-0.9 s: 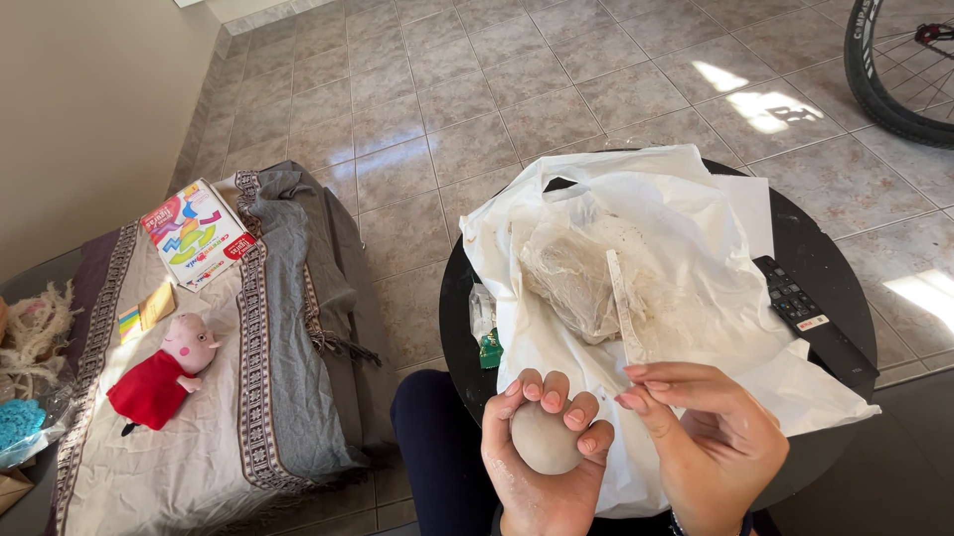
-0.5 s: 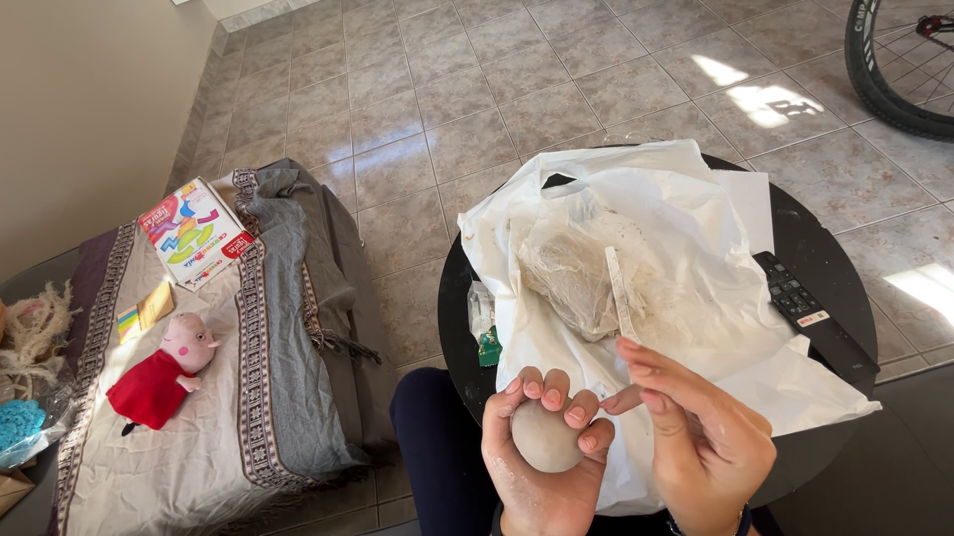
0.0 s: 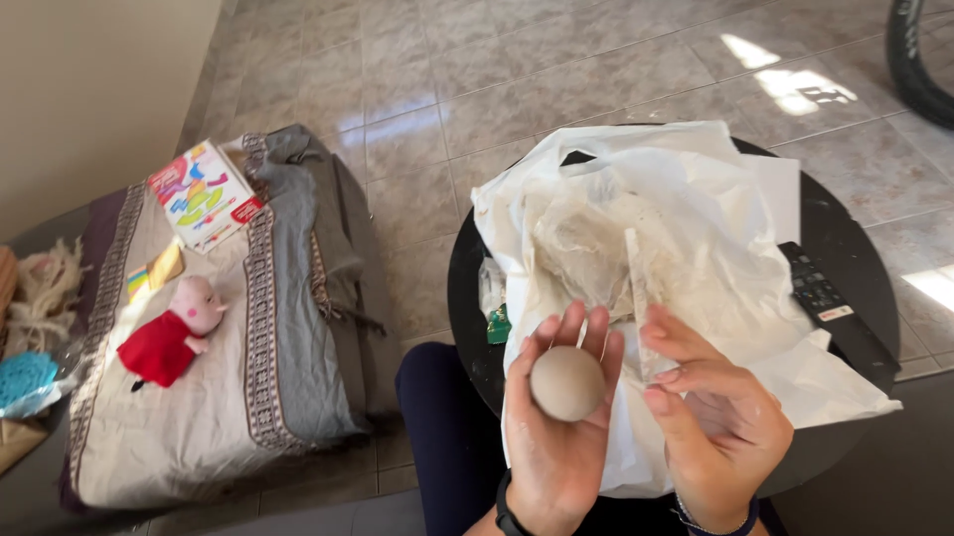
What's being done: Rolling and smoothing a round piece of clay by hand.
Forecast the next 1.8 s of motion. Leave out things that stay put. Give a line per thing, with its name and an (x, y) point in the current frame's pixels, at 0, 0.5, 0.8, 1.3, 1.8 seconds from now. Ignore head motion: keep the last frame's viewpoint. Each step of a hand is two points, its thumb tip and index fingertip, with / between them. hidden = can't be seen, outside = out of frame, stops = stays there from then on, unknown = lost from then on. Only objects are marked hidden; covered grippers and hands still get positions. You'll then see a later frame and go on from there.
round gray clay ball: (566, 383) (592, 406) (594, 415) (596, 429) (588, 437)
left hand: (524, 345)/(551, 333) (562, 382)/(535, 317) (523, 409)/(519, 334) (553, 417)/(518, 370) (530, 417)/(490, 373)
right hand: (655, 381)/(666, 371) (584, 396)/(584, 335) (614, 397)/(590, 343) (610, 435)/(610, 351) (632, 435)/(618, 386)

